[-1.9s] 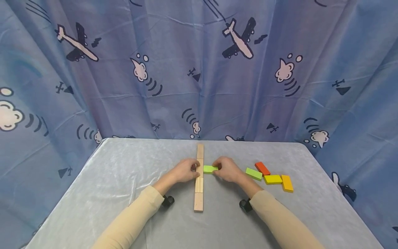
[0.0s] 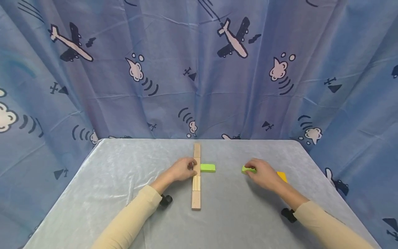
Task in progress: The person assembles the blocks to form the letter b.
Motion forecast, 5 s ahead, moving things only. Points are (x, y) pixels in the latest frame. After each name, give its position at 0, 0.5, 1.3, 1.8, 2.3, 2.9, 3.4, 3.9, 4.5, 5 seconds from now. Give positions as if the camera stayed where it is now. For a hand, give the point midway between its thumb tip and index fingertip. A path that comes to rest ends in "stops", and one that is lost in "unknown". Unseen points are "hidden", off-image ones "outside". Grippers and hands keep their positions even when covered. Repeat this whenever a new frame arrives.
light green block: (249, 170) (249, 170) (249, 171) (241, 170) (231, 167) (224, 169) stops
right hand: (251, 170) (258, 170) (257, 171) (250, 169) (240, 167) (233, 169) (231, 170) (232, 172) (244, 173) (259, 173)

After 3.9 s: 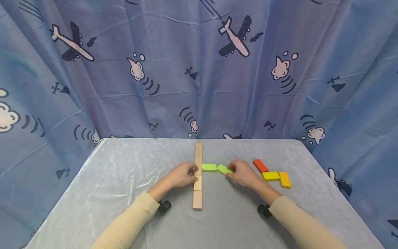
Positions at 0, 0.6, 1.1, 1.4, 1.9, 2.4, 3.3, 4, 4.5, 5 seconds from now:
red block: (261, 166) (261, 166) (261, 166) (261, 166) (261, 166) (257, 166) (248, 170) (243, 177) (238, 182) (235, 183)
right hand: (233, 172) (245, 173) (260, 173) (267, 169) (267, 165) (263, 166) (253, 169) (248, 177) (244, 182) (240, 183)

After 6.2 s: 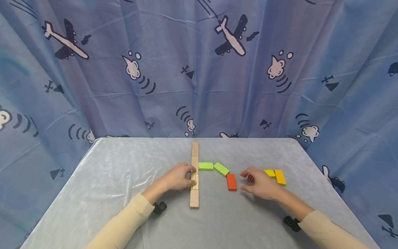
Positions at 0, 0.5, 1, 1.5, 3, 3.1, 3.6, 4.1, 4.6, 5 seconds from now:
orange-yellow block: (280, 178) (280, 178) (280, 178) (279, 176) (264, 181) (262, 181) (250, 187) (241, 193) (235, 200) (233, 201)
right hand: (247, 181) (261, 178) (273, 172) (282, 174) (269, 181) (267, 182) (255, 187) (246, 193) (240, 200) (239, 202)

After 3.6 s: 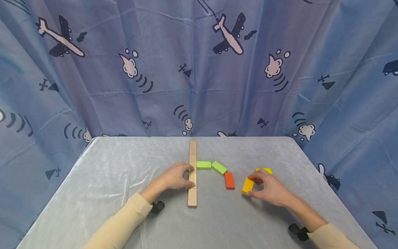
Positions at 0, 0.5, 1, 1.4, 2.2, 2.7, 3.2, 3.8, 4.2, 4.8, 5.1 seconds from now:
orange-yellow block: (248, 185) (239, 192) (233, 199) (231, 200) (227, 197) stops
right hand: (253, 186) (244, 192) (238, 199) (237, 200) (233, 199) (241, 190) (257, 175) (270, 169) (271, 170) (271, 172) (269, 173)

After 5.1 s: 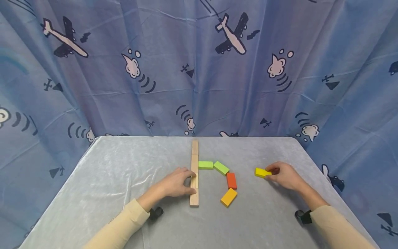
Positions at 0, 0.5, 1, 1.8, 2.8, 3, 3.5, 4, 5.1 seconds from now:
yellow block: (263, 174) (255, 174) (243, 176) (223, 185) (209, 200) stops
right hand: (271, 174) (263, 175) (252, 176) (232, 186) (218, 200) (217, 201) (216, 203) (225, 193) (234, 199)

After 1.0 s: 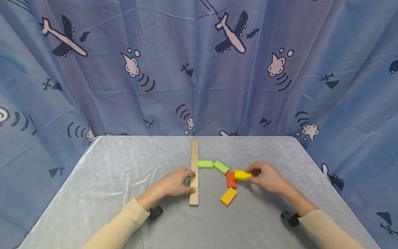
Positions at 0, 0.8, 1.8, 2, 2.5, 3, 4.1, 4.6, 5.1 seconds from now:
yellow block: (243, 176) (222, 185) (209, 199) stops
right hand: (252, 176) (232, 185) (218, 199) (217, 201) (216, 203) (225, 192) (234, 198) (232, 198) (236, 189)

